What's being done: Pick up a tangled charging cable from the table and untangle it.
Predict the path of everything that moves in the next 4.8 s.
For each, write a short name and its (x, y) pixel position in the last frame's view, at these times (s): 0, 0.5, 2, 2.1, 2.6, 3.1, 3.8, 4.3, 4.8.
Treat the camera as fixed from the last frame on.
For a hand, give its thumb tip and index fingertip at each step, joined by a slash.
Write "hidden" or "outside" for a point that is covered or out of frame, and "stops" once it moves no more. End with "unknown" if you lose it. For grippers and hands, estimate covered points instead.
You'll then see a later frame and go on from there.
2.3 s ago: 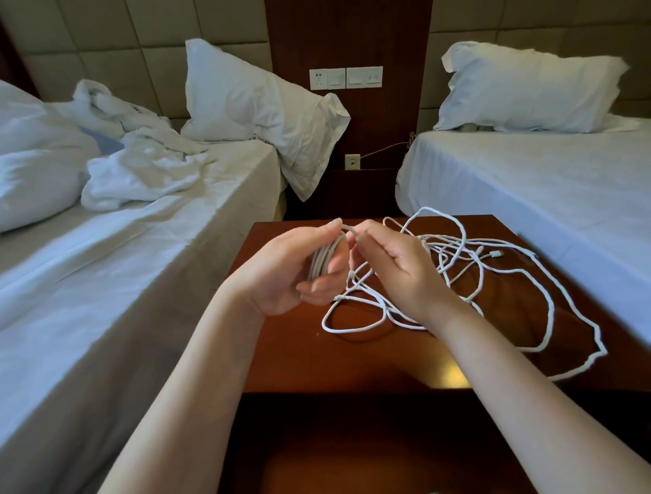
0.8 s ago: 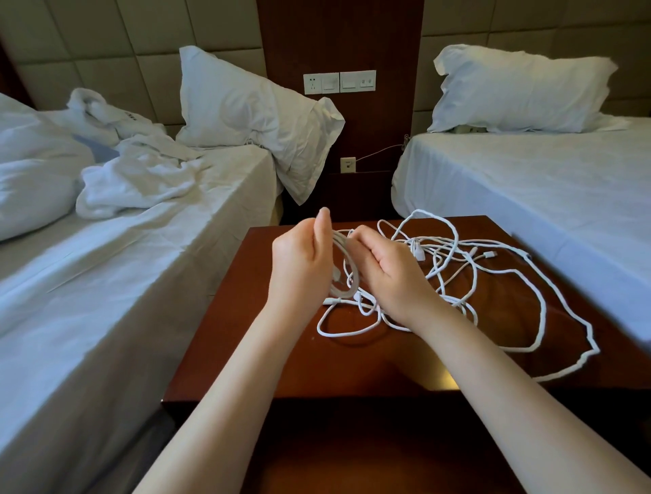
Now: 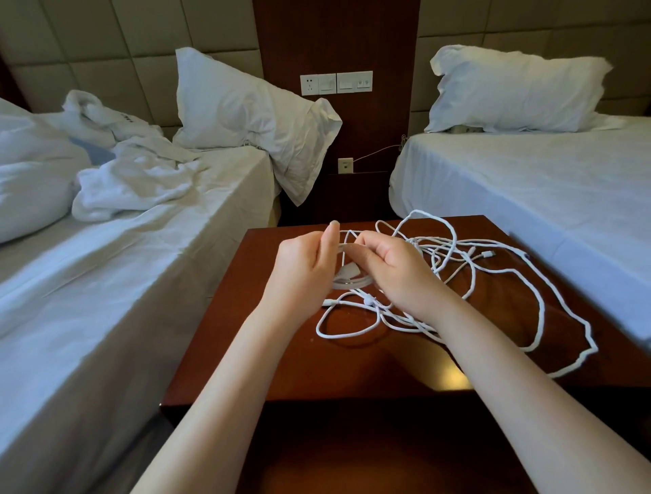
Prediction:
white charging cable: (349, 269) (336, 253) (379, 287) (382, 286) (352, 251) (322, 228) (334, 229) (360, 219) (358, 243)
left hand: (332, 219)/(329, 266) (309, 221)/(310, 258) (379, 246)/(364, 283) (381, 249)/(365, 285) (333, 224)/(332, 263) (290, 208)/(304, 244) (322, 215)/(333, 255) (351, 229)/(352, 205) (348, 228)/(354, 234)
right hand: (345, 243)/(349, 269) (372, 220)/(371, 248) (372, 231)/(373, 240) (375, 225)/(374, 236) (362, 225)/(357, 238) (329, 250)/(325, 264) (337, 236)/(342, 227) (365, 222)/(364, 222) (361, 224)/(368, 234)

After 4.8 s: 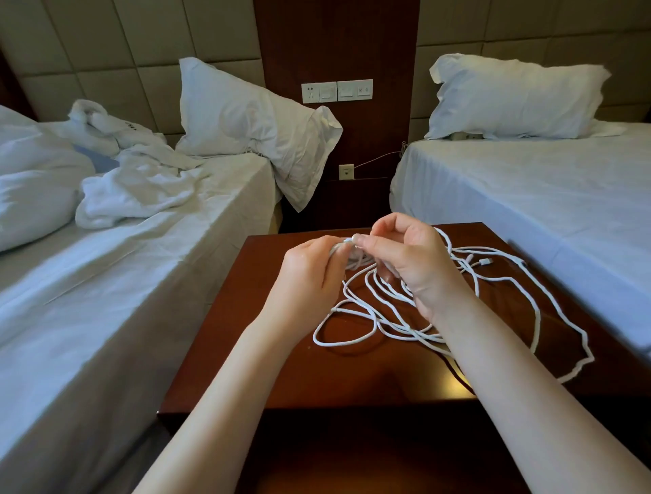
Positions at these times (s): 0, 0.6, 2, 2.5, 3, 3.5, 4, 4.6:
white charging cable: (353, 253) (347, 265) (336, 261) (327, 253) (347, 272) (350, 274) (354, 276) (344, 273)
left hand: (344, 238)/(350, 243) (339, 252)/(345, 245) (327, 242)/(339, 256) (313, 230)/(325, 253) (342, 250)/(355, 259) (346, 253)/(356, 260) (347, 253)/(356, 259) (337, 251)/(333, 260)
right hand: (356, 234)/(363, 244) (359, 250)/(364, 262) (352, 260)/(348, 258) (353, 250)/(340, 255) (354, 281)/(349, 278) (363, 278)/(356, 275) (362, 278)/(363, 275) (352, 269)/(347, 270)

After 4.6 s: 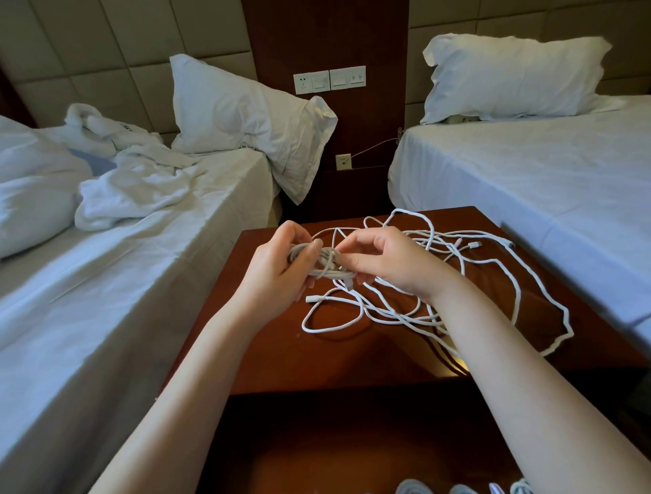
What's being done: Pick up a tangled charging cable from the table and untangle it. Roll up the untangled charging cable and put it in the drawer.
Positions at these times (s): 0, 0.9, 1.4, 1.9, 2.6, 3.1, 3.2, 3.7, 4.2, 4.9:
white charging cable: (323, 262) (262, 393) (246, 487) outside outside outside outside outside (273, 374) (333, 296)
left hand: (317, 241)/(313, 250) (256, 374)/(245, 379) (227, 440)/(225, 432) (195, 423)/(213, 423) (190, 422)/(210, 420) (195, 422)/(211, 418) (200, 413)/(210, 411) (203, 395)/(213, 390) (272, 376)/(280, 365) (313, 302)/(324, 291)
right hand: (333, 257)/(329, 259) (275, 379)/(273, 372) (266, 459)/(253, 459) outside (242, 492)/(225, 493) (242, 468)/(233, 468) (241, 457)/(228, 457) outside/(239, 487) (275, 358)/(285, 346) (357, 284)/(353, 280)

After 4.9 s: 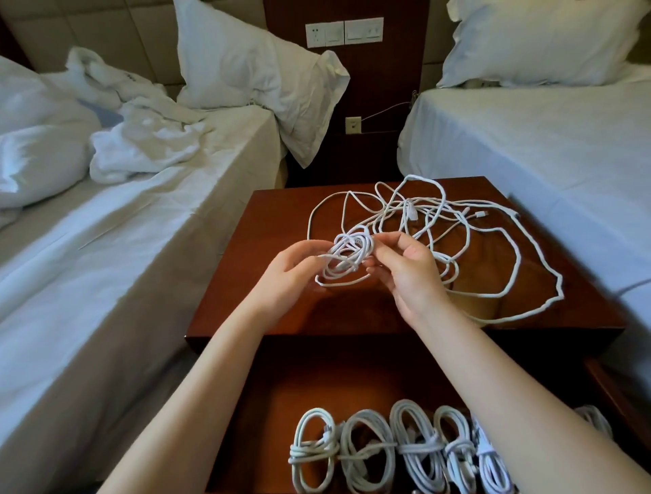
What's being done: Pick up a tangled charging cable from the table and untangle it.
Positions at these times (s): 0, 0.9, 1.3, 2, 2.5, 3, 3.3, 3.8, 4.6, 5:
white charging cable: (348, 253) (356, 252) (345, 253) (339, 255) (326, 246) (290, 253) (304, 266) (319, 272) (270, 272) (292, 273)
left hand: (329, 257)/(339, 248) (263, 234)/(267, 246) (269, 238)/(273, 264) (314, 248)/(313, 294) (306, 238)/(300, 266) (251, 224)/(267, 243) (290, 245)/(284, 277) (347, 291)/(324, 321) (238, 218)/(271, 238) (252, 227)/(258, 254)
right hand: (369, 243)/(366, 239) (392, 236)/(379, 245) (351, 253)/(353, 219) (348, 246)/(344, 252) (312, 292)/(325, 307) (312, 275)/(320, 285) (332, 257)/(332, 254) (352, 242)/(347, 241) (294, 302)/(306, 317) (345, 252)/(345, 272)

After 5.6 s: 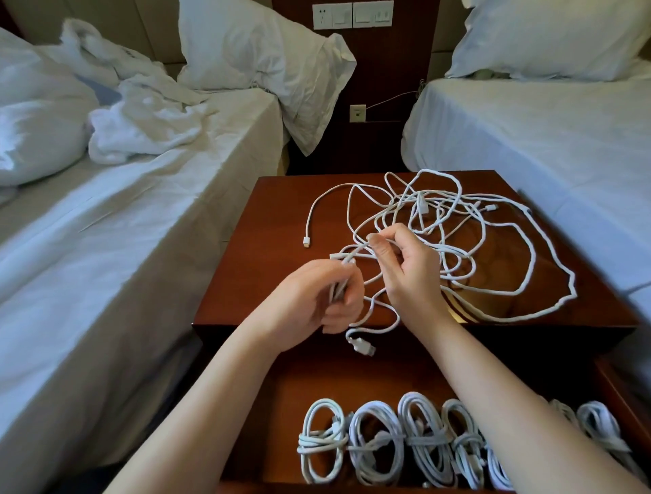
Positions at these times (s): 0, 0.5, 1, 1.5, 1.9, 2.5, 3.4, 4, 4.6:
white charging cable: (348, 277) (291, 271) (305, 261) (315, 260) (260, 257) (291, 251) (321, 291) (331, 297) (336, 264)
left hand: (363, 266)/(349, 305) (269, 212)/(282, 221) (289, 239)/(289, 264) (326, 237)/(319, 274) (246, 216)/(255, 228) (291, 246)/(290, 270) (338, 273)/(335, 306) (328, 255)/(333, 288) (319, 250)/(331, 256)
right hand: (371, 234)/(370, 250) (303, 300)/(308, 301) (350, 243)/(348, 252) (334, 268)/(339, 278) (312, 296)/(313, 300) (335, 256)/(332, 271) (335, 267)/(322, 279) (331, 268)/(330, 288) (355, 241)/(352, 265)

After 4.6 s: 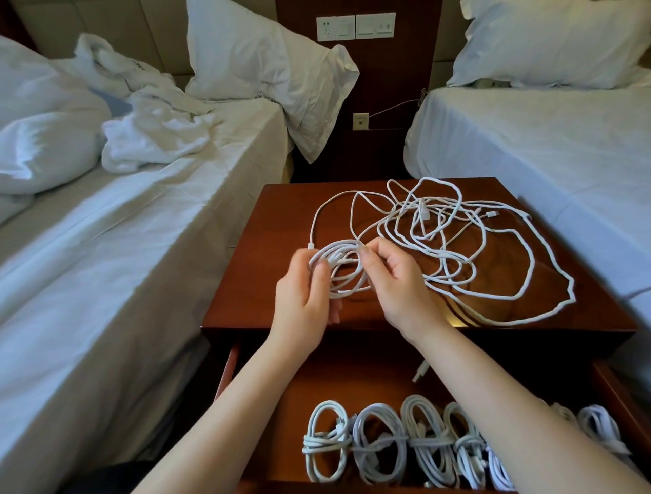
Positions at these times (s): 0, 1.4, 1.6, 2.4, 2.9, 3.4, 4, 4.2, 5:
white charging cable: (340, 269) (369, 317) (373, 321) (281, 250) (341, 292) (343, 307) (316, 271) (325, 267) (346, 314)
left hand: (323, 256)/(335, 262) (362, 282)/(368, 309) (371, 295)/(367, 324) (257, 236)/(268, 266) (331, 259)/(323, 281) (335, 279)/(328, 293) (294, 248)/(293, 266) (303, 244)/(304, 265) (342, 285)/(334, 297)
right hand: (358, 247)/(356, 271) (351, 265)/(360, 287) (363, 252)/(376, 277) (314, 309)/(314, 324) (341, 281)/(343, 296) (351, 269)/(359, 276) (322, 309)/(328, 314) (324, 297)/(326, 307) (350, 275)/(360, 277)

